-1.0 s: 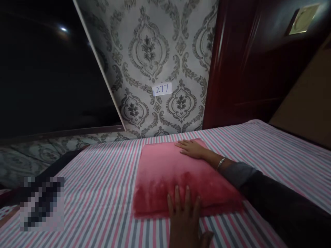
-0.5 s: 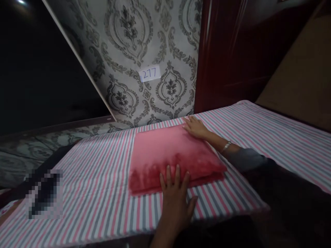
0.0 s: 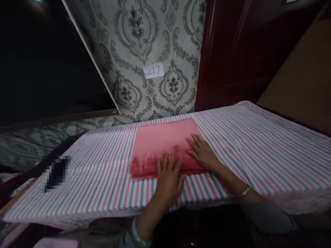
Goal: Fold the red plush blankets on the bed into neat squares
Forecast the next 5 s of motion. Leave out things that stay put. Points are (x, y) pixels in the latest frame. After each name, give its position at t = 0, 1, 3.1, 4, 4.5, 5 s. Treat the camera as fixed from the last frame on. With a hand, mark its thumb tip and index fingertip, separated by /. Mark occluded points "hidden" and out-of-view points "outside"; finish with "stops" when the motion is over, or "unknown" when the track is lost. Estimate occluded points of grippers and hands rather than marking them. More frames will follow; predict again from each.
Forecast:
folded red plush blanket: (169, 147) (169, 147) (178, 156) (176, 157) stops
left hand: (183, 172)/(183, 158) (148, 175)/(144, 159) (145, 133)/(145, 136) (143, 167)/(143, 163) (148, 136)/(143, 126) (159, 135)/(156, 131)
right hand: (187, 149)/(186, 138) (191, 159)/(190, 143) (197, 127)/(197, 122) (211, 165)/(209, 159) (197, 128)/(198, 118) (182, 131)/(186, 129)

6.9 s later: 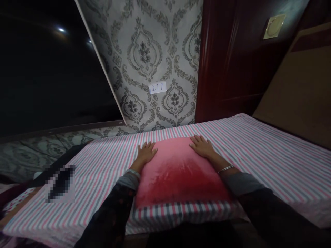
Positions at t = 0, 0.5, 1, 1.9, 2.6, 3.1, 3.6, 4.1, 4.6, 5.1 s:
left hand: (156, 149)/(154, 143) (178, 145)/(181, 142) (178, 148)/(181, 143) (199, 146)/(202, 140) (170, 149)/(173, 145) (169, 151)/(173, 146) (159, 152)/(161, 145) (160, 146)/(159, 141) (166, 147)/(163, 142) (149, 143)/(146, 140)
right hand: (191, 144)/(191, 138) (176, 159)/(171, 150) (195, 210)/(180, 190) (211, 200)/(201, 178) (165, 178)/(159, 166) (180, 222)/(163, 201) (149, 202)/(140, 184) (172, 150)/(169, 140) (184, 144)/(185, 138) (185, 144)/(185, 138)

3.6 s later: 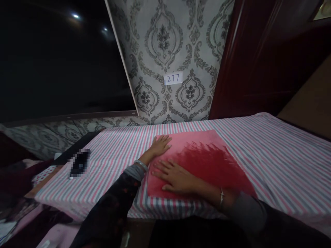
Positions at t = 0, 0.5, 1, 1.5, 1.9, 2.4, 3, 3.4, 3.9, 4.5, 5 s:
left hand: (171, 144)/(172, 138) (171, 138)/(170, 133) (177, 140)/(174, 134) (161, 134)/(156, 131) (195, 144)/(192, 136) (174, 137)/(169, 133) (188, 136)/(189, 130) (191, 140)/(193, 135) (191, 139)/(194, 135) (211, 153)/(212, 142) (242, 247)/(255, 234)
right hand: (161, 190)/(152, 172) (185, 143)/(182, 133) (197, 138)/(198, 133) (197, 138)/(198, 133) (197, 138)/(198, 132) (197, 137)/(198, 132) (197, 137)/(198, 131) (196, 138)/(195, 131) (220, 188)/(207, 171) (211, 133)/(202, 132) (206, 139)/(199, 135)

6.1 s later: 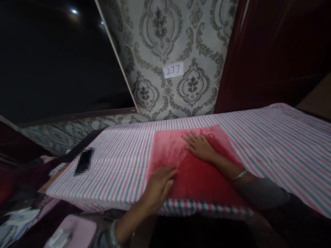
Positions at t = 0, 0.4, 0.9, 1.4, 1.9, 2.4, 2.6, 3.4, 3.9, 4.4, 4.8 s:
folded red plush blanket: (194, 164) (194, 164) (194, 164) (194, 164) (194, 163) (199, 99) (199, 144) (196, 151) stops
left hand: (173, 181)/(178, 169) (169, 140)/(171, 134) (169, 142)/(171, 135) (160, 136)/(152, 132) (164, 133)/(161, 134) (151, 111)/(145, 100) (156, 148)/(153, 141) (180, 165)/(180, 150) (200, 182)/(202, 163) (209, 176)/(211, 166) (200, 175)/(207, 170)
right hand: (185, 146)/(182, 137) (168, 162)/(164, 149) (176, 211)/(163, 187) (230, 135)/(230, 130) (213, 138)/(213, 139) (236, 109)/(243, 93) (235, 148)/(235, 146) (215, 184)/(206, 161) (253, 179)/(245, 170) (242, 162)/(241, 144) (242, 166)/(241, 150)

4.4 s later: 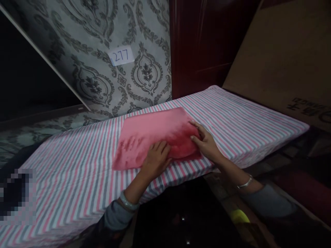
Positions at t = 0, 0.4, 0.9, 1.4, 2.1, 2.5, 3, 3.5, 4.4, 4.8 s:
left hand: (170, 156)/(171, 147) (164, 158)/(169, 151) (144, 150)/(139, 138) (154, 154)/(152, 141) (185, 169)/(189, 151) (185, 167)/(187, 151) (166, 167)/(166, 150) (166, 167)/(166, 150) (153, 166)/(148, 150) (148, 166)/(144, 151)
right hand: (190, 136)/(189, 123) (192, 139)/(191, 128) (170, 142)/(172, 127) (173, 139)/(169, 130) (166, 117)/(164, 114) (166, 112)/(166, 107) (152, 131)/(147, 124) (154, 120)/(151, 116) (134, 128)/(132, 123) (128, 130)/(127, 124)

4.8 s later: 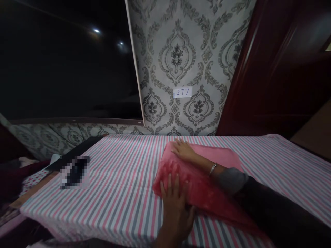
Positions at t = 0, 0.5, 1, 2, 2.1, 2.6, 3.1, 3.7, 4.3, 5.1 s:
folded red plush blanket: (202, 181) (202, 181) (202, 181) (202, 181) (202, 181) (205, 175) (205, 176) (224, 178) (202, 189) (202, 189)
left hand: (187, 203)/(187, 182) (178, 199)/(180, 181) (179, 196)/(179, 180) (166, 194)/(169, 175) (163, 193)/(170, 174) (160, 190)/(169, 175) (159, 185)/(166, 174) (166, 118)/(163, 112) (186, 157)/(183, 149) (168, 153)/(163, 147)
right hand: (171, 152)/(170, 144) (165, 152)/(164, 146) (169, 148)/(169, 140) (245, 222)/(244, 194) (249, 223)/(245, 195) (258, 225)/(246, 196) (258, 217)/(246, 193) (260, 128)/(256, 122) (203, 157)/(202, 148) (217, 157)/(221, 151)

